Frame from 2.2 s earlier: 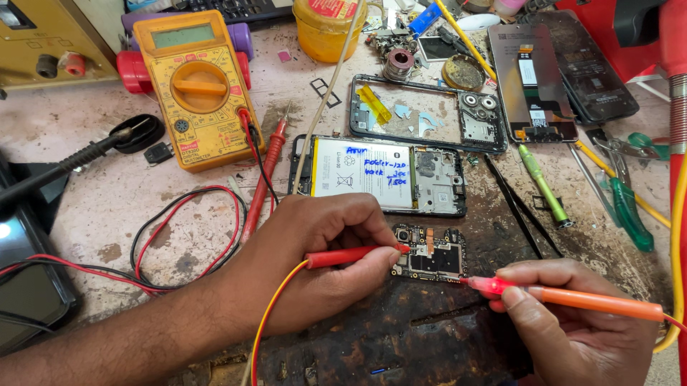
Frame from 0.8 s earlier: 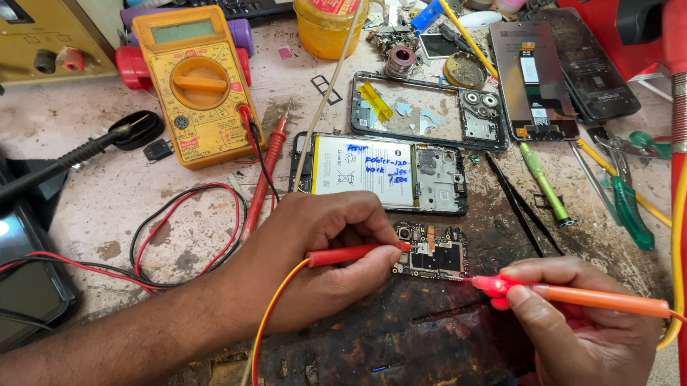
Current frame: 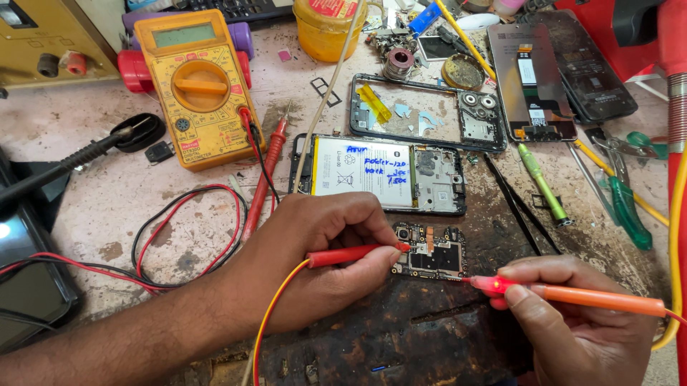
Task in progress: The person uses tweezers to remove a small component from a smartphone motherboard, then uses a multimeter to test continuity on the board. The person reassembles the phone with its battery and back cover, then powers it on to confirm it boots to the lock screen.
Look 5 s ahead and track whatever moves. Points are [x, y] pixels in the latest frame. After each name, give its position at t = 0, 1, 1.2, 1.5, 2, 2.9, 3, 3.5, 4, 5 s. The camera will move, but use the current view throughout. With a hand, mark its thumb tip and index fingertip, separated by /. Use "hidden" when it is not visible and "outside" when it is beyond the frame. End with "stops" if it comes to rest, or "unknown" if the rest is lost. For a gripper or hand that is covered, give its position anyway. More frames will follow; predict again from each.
red test probe: [352, 255] [418, 331] [594, 376] [600, 341] [588, 321] [558, 307] stops
orange test probe with LED: [571, 296] [391, 317] [343, 222] [356, 252] [358, 251] [353, 246] stops
left hand: [389, 261]/[385, 253] [409, 332]/[444, 275] [398, 233]/[400, 211] [401, 267]/[396, 245] [399, 268]/[391, 251] [394, 262]/[387, 248] stops
right hand: [518, 291]/[515, 279] [445, 324]/[473, 258] [509, 309]/[583, 270] [540, 290]/[562, 273] [533, 302]/[532, 282] [506, 298]/[507, 281] [506, 299]/[507, 283] [504, 297]/[503, 281] stops

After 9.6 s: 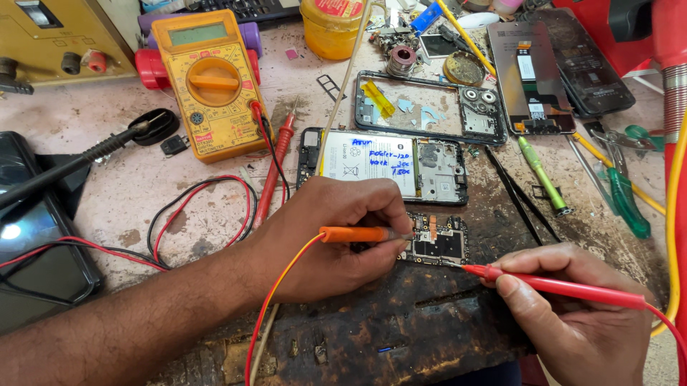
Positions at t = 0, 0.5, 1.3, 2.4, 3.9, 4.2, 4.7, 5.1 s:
red test probe: [558, 286] [555, 288] [520, 260] [596, 135] [528, 157] stops
orange test probe with LED: [362, 234] [362, 236] [355, 234] [557, 155] stops
smartphone motherboard: [436, 239] [436, 239] [436, 239] [436, 239] [427, 244] [431, 239] [431, 225] [431, 225]
left hand: [399, 250]/[394, 237] [399, 250]/[394, 237] [400, 239]/[394, 223] [406, 289]/[399, 208] [394, 265]/[415, 189] [389, 269]/[430, 164] [390, 254]/[414, 143] [386, 251]/[408, 135]
right hand: [506, 279]/[509, 270] [503, 281]/[506, 269] [524, 272]/[519, 223] [600, 161]/[570, 124] [433, 279]/[469, 230] [437, 271]/[470, 219] [445, 267]/[471, 196] [449, 267]/[472, 198]

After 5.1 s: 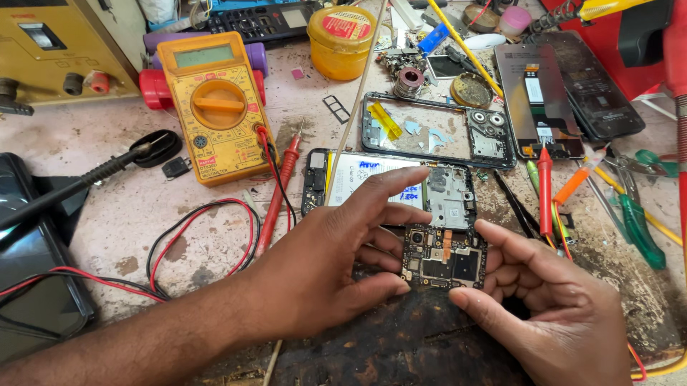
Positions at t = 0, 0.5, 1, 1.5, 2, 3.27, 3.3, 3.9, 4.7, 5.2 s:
smartphone motherboard: [444, 257] [442, 256] [441, 257] [443, 257] [443, 256] [441, 278] [442, 278] stops
phone back frame with camera lenses: [437, 130] [437, 130] [437, 130] [437, 130] [437, 130] [437, 130] [437, 130] [433, 129] [464, 73] [465, 69]
left hand: [398, 287]/[422, 167] [400, 288]/[420, 166] [400, 292]/[419, 165] [399, 291]/[414, 234] [402, 292]/[413, 258] [400, 310]/[418, 263] [401, 311]/[420, 265] [397, 310]/[417, 267] [397, 314]/[415, 271] [398, 307]/[412, 254]
right hand: [463, 300]/[485, 227] [460, 296]/[482, 225] [459, 296]/[481, 225] [458, 293]/[481, 224] [456, 293]/[474, 225] [490, 218]/[498, 184] [492, 207]/[501, 175] [495, 181]/[487, 113] [555, 88]/[532, 84] [553, 86]/[530, 83]

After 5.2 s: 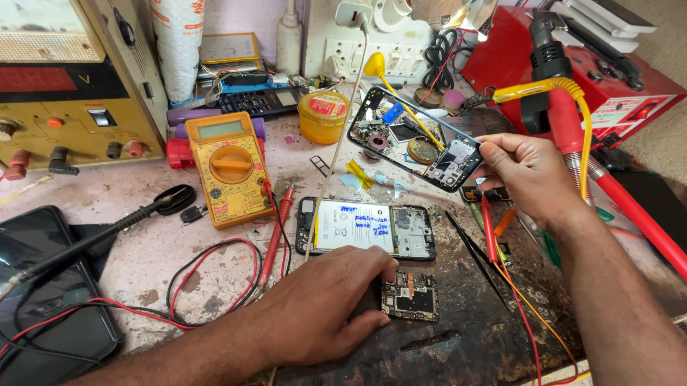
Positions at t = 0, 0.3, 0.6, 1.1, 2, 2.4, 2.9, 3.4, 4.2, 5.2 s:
smartphone motherboard: [410, 296] [411, 294] [411, 295] [411, 292] [414, 307] [411, 301] [405, 295] [378, 302] [360, 325] [367, 340]
phone back frame with camera lenses: [415, 138] [407, 145] [409, 146] [391, 165] stops
phone body with labelled battery: [366, 228] [366, 228] [366, 228] [366, 228] [366, 228] [366, 228] [366, 228] [358, 232] [342, 241] [376, 267]
left hand: [379, 322]/[387, 276] [383, 320]/[387, 261] [382, 321]/[386, 262] [392, 319]/[391, 277] [385, 340]/[388, 305] [380, 334]/[387, 297] [377, 329]/[384, 292] [343, 330]/[360, 291] [323, 356]/[335, 322] [329, 371]/[326, 337]
right hand: [483, 147]/[468, 145] [472, 149]/[459, 149] [472, 149]/[459, 150] [469, 169]/[469, 159] [410, 384]/[400, 362] outside/[409, 367] [418, 270]/[421, 255] [404, 270]/[408, 246] [374, 274]/[371, 223] [398, 298]/[402, 244]

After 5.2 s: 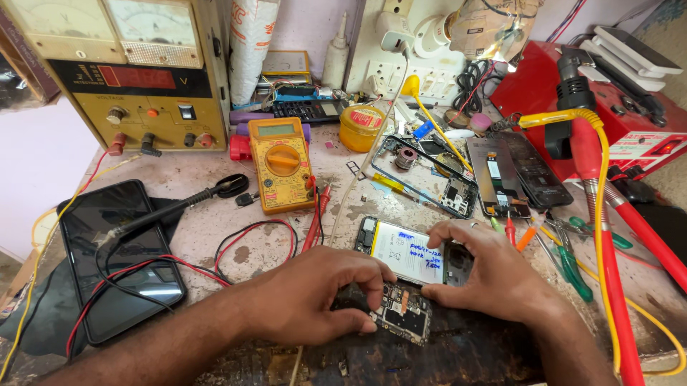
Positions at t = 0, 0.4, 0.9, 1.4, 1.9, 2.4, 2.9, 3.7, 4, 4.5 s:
smartphone motherboard: [403, 313] [404, 315] [399, 302] [398, 276] [396, 287] [397, 284] [398, 286] [396, 263] [395, 244] [386, 250]
phone body with labelled battery: [414, 253] [404, 243] stops
left hand: [369, 334]/[367, 306] [375, 340]/[378, 312] [367, 320]/[381, 270] [374, 277]/[381, 234] [372, 270]/[384, 232] [376, 271]/[385, 238] [376, 274]/[393, 242] [379, 272]/[391, 252] [374, 261]/[378, 240] [384, 291]/[383, 217]
right hand: [427, 289]/[434, 242] [382, 196]/[383, 190] [404, 217]/[406, 208] [418, 274]/[414, 256] [409, 277]/[411, 253] [413, 272]/[414, 251] [408, 279]/[409, 256] [408, 265]/[407, 243] [397, 271]/[401, 247] [403, 273]/[402, 252]

